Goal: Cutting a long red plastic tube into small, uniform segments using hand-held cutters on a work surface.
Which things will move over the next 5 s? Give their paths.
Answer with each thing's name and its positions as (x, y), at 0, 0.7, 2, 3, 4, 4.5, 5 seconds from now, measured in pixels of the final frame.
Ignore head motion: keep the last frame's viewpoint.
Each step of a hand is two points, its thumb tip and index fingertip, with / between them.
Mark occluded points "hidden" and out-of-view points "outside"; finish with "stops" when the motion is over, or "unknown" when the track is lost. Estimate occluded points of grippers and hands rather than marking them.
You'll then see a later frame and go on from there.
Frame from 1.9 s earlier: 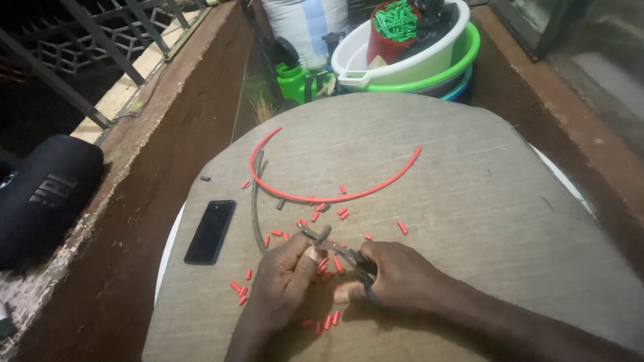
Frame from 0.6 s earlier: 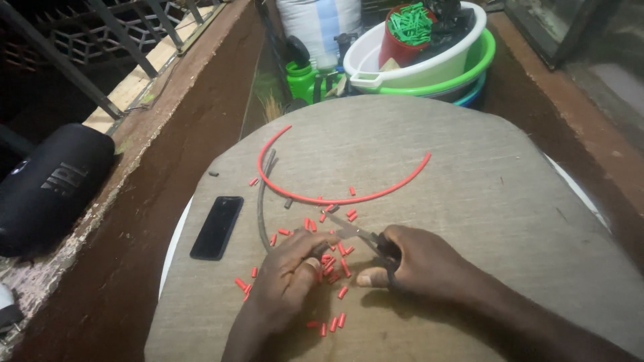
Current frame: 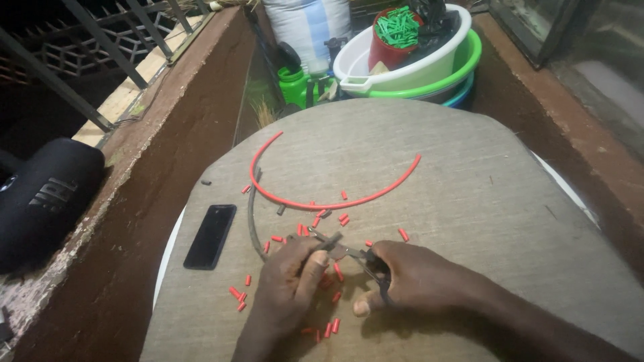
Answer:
black-handled scissors: (354, 255) (346, 261) (343, 265) (344, 265) (352, 255) (350, 261) (346, 259)
left hand: (322, 255)/(336, 251) (314, 257)/(316, 275) (317, 263)/(322, 291) (318, 265)/(311, 293) (322, 259)/(330, 264) (322, 257)/(326, 273) (319, 259)/(325, 275)
right hand: (356, 310)/(372, 286) (337, 307)/(376, 290) (342, 295)/(365, 293) (340, 304)/(371, 289) (351, 310)/(369, 284) (343, 318)/(373, 288) (337, 314)/(364, 284)

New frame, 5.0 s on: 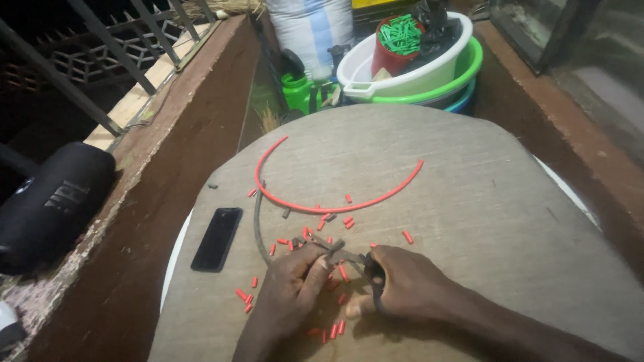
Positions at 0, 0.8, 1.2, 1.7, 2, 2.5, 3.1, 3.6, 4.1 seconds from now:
long dark gray tube: (266, 257) (267, 258) (264, 262) (264, 262) (265, 263) (268, 265) (274, 265) (276, 265) (271, 273)
left hand: (328, 258)/(334, 274) (327, 262)/(323, 287) (330, 267)/(322, 292) (324, 266)/(331, 288) (330, 267)/(314, 297) (320, 275)/(349, 264) (323, 259)/(320, 278) (325, 259)/(321, 281) (323, 260)/(327, 276)
right hand: (346, 313)/(372, 284) (346, 298)/(374, 293) (345, 326)/(376, 287) (345, 302)/(377, 289) (349, 306)/(377, 294) (357, 292)/(383, 277) (363, 310)/(378, 287) (350, 318)/(379, 286) (343, 316)/(374, 287)

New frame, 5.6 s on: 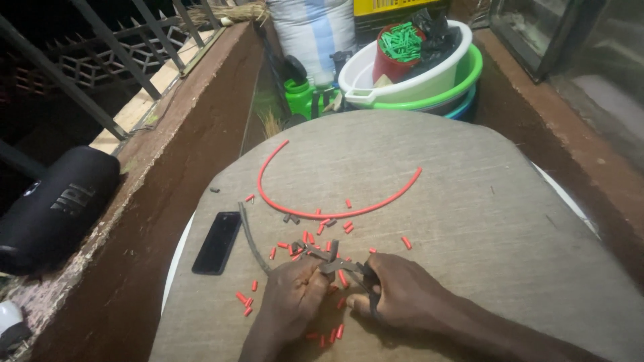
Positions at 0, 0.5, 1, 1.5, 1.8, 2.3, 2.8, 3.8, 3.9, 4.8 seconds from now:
black-handled scissors: (348, 266) (346, 272) (360, 253) (358, 256) (358, 261) (350, 266) (350, 264) (362, 249) (363, 246) (352, 264)
left hand: (323, 271)/(312, 292) (315, 277)/(306, 297) (312, 270)/(329, 252) (326, 260)/(333, 263) (332, 263)/(326, 283) (317, 261)/(307, 284) (326, 263)/(323, 284) (324, 262)/(333, 270) (326, 264)/(341, 248) (324, 266)/(325, 285)
right hand: (357, 298)/(374, 302) (357, 305)/(376, 296) (358, 284)/(374, 281) (353, 308)/(379, 285) (355, 321)/(384, 287) (345, 296)/(373, 295) (342, 305)/(376, 289) (354, 284)/(383, 275) (352, 281)/(378, 274) (351, 322)/(375, 291)

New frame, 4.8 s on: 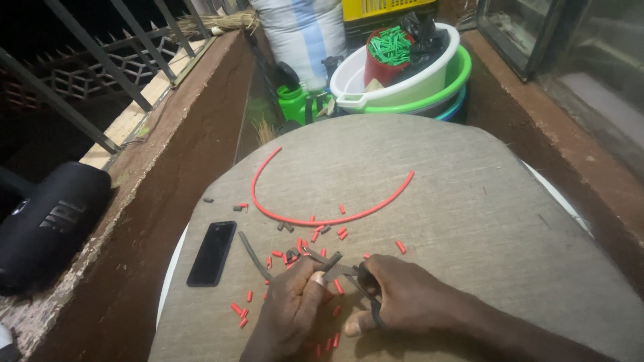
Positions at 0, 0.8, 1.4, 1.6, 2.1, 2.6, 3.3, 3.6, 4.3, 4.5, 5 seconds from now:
long dark gray tube: (272, 281) (265, 290) (263, 285) (263, 285) (264, 291) (263, 288) (267, 285) (270, 287) (268, 284) (266, 286) (266, 289)
left hand: (318, 274)/(320, 293) (318, 277)/(315, 303) (308, 279)/(317, 296) (311, 278)/(313, 300) (326, 274)/(316, 309) (323, 271)/(340, 289) (320, 271)/(327, 288) (324, 272)/(322, 291) (315, 270)/(328, 283) (317, 271)/(329, 287) (320, 274)/(330, 293)
right hand: (347, 331)/(370, 297) (339, 329)/(366, 300) (343, 308)/(367, 304) (344, 305)/(366, 306) (337, 336)/(368, 296) (340, 315)/(369, 300) (354, 319)/(363, 311) (344, 321)/(363, 297) (333, 312)/(371, 302) (338, 314)/(371, 298) (341, 315)/(362, 311)

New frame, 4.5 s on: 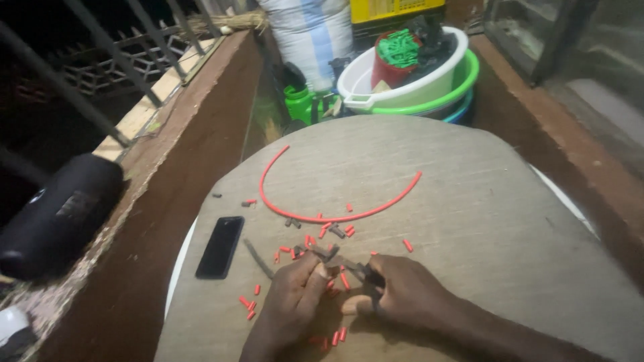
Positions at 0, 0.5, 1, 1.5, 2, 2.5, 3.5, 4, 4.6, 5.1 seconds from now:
black-handled scissors: (353, 267) (349, 267) (344, 278) (362, 246) (357, 260) (352, 267) (348, 268) (351, 273) (346, 271) (360, 249)
left hand: (325, 265)/(336, 281) (328, 268)/(337, 287) (310, 277)/(329, 291) (322, 264)/(333, 239) (329, 265)/(329, 282) (320, 264)/(317, 286) (319, 273)/(315, 293) (327, 276)/(318, 297) (320, 275)/(335, 291) (311, 257)/(323, 236)
right hand: (345, 307)/(377, 293) (348, 307)/(369, 304) (349, 313)/(375, 305) (357, 288)/(386, 274) (350, 313)/(370, 294) (339, 305)/(374, 295) (352, 302)/(375, 296) (347, 329)/(376, 293) (344, 310)/(374, 297) (356, 292)/(379, 279)

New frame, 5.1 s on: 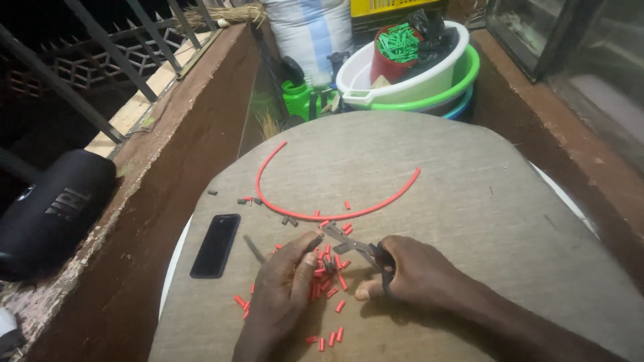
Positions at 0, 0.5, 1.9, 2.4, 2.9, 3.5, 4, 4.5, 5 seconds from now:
black-handled scissors: (360, 248) (357, 263) (349, 267) (352, 267) (347, 267) (362, 254) (359, 260) (354, 265) (351, 268)
long dark gray tube: (272, 266) (282, 279) (277, 282) (280, 285) (272, 286) (280, 267) (290, 277) (286, 277) (285, 287)
left hand: (311, 257)/(323, 235) (329, 265)/(324, 287) (317, 269)/(313, 287) (330, 271)/(316, 294) (319, 272)/(313, 294) (312, 263)/(324, 246) (330, 265)/(331, 278) (324, 263)/(334, 273) (328, 274)/(318, 291)
right hand: (356, 292)/(380, 279) (350, 319)/(372, 297) (349, 305)/(375, 295) (345, 326)/(374, 291) (352, 301)/(375, 294) (356, 298)/(385, 282) (353, 318)/(379, 294) (344, 307)/(375, 295) (346, 327)/(373, 294)

